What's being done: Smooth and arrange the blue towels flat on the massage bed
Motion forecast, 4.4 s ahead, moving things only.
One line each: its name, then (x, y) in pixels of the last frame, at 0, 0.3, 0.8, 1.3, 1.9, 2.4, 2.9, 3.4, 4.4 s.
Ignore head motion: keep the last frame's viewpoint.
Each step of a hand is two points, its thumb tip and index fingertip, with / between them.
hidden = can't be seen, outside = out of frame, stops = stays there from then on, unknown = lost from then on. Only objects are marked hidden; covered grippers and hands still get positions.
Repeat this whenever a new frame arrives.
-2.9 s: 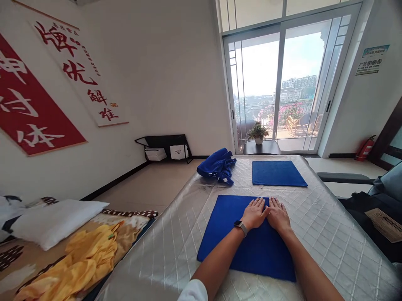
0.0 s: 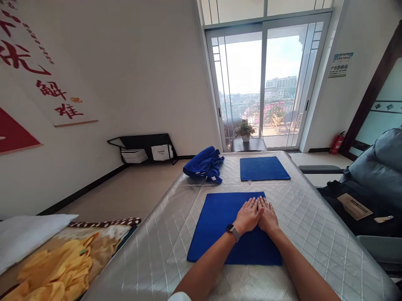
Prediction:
left hand: (261, 211)/(258, 200) (246, 210)/(243, 200) (219, 206)/(213, 198) (219, 207)/(213, 199) (219, 206)/(212, 198) (220, 206)/(212, 198) (252, 212)/(246, 201) (234, 211)/(231, 201) (215, 209)/(209, 201)

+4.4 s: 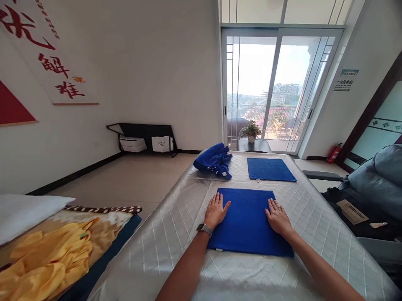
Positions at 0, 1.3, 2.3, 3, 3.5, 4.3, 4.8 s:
left hand: (230, 203)/(222, 194) (271, 221)/(266, 207) (228, 214)/(221, 202) (228, 214)/(221, 202) (271, 240)/(268, 221) (231, 232)/(226, 214) (229, 233)/(223, 216)
right hand: (266, 210)/(269, 201) (269, 218)/(271, 208) (268, 218)/(270, 207) (269, 226)/(271, 214) (270, 227)/(271, 215) (270, 227)/(271, 214) (273, 229)/(274, 217)

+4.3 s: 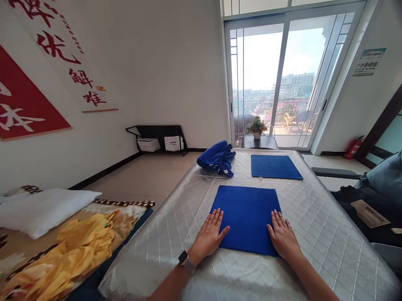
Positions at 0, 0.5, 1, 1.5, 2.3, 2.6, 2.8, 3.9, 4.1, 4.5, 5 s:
left hand: (228, 229)/(224, 212) (226, 231)/(221, 213) (227, 231)/(222, 212) (278, 263)/(276, 235) (220, 240)/(212, 222) (219, 239)/(211, 222) (219, 239)/(211, 223) (267, 222)/(261, 205) (251, 213)/(246, 201) (224, 199)/(220, 192) (225, 201)/(220, 192)
right hand: (269, 227)/(272, 214) (271, 229)/(274, 217) (270, 243)/(276, 228) (273, 248)/(272, 232) (271, 245)/(276, 229) (272, 236)/(275, 222) (270, 217)/(272, 206) (272, 213)/(275, 202) stops

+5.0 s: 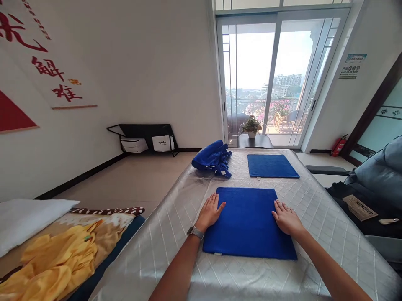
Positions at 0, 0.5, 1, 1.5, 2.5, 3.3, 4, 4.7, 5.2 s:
left hand: (224, 204)/(218, 195) (224, 204)/(218, 194) (218, 202)/(212, 195) (279, 206)/(276, 195) (231, 194)/(228, 187) (231, 194)/(227, 187) (279, 203)/(276, 191) (260, 199)/(255, 191) (233, 195)/(227, 188)
right hand: (273, 212)/(274, 202) (268, 196)/(271, 189) (269, 197)/(271, 189) (271, 200)/(270, 190) unknown

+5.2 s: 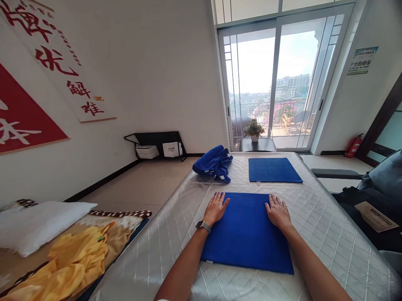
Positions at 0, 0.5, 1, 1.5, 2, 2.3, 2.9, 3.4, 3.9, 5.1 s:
left hand: (229, 201)/(224, 194) (228, 201)/(224, 194) (228, 201)/(224, 194) (228, 201)/(224, 194) (240, 203)/(235, 195) (279, 222)/(276, 209) (224, 209)/(218, 200) (223, 209)/(216, 200) (223, 209)/(216, 200) (279, 228)/(277, 213)

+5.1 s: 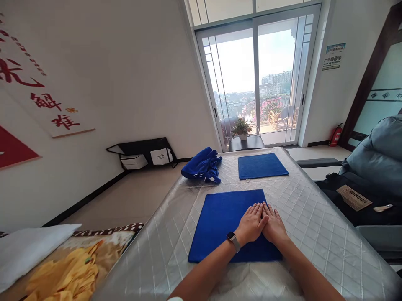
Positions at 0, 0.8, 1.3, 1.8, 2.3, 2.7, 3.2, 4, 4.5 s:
left hand: (267, 220)/(265, 206) (214, 218)/(209, 208) (213, 219)/(207, 208) (213, 218)/(207, 208) (260, 238)/(257, 218) (254, 230)/(249, 213) (212, 230)/(206, 216) (210, 230)/(204, 215) (269, 256)/(265, 230)
right hand: (263, 220)/(260, 207) (258, 217)/(262, 204) (257, 217)/(261, 204) (259, 225)/(263, 211) (261, 227)/(263, 212) (260, 226)/(264, 211) (260, 226)/(263, 211) (263, 242)/(267, 224) (265, 246)/(263, 229)

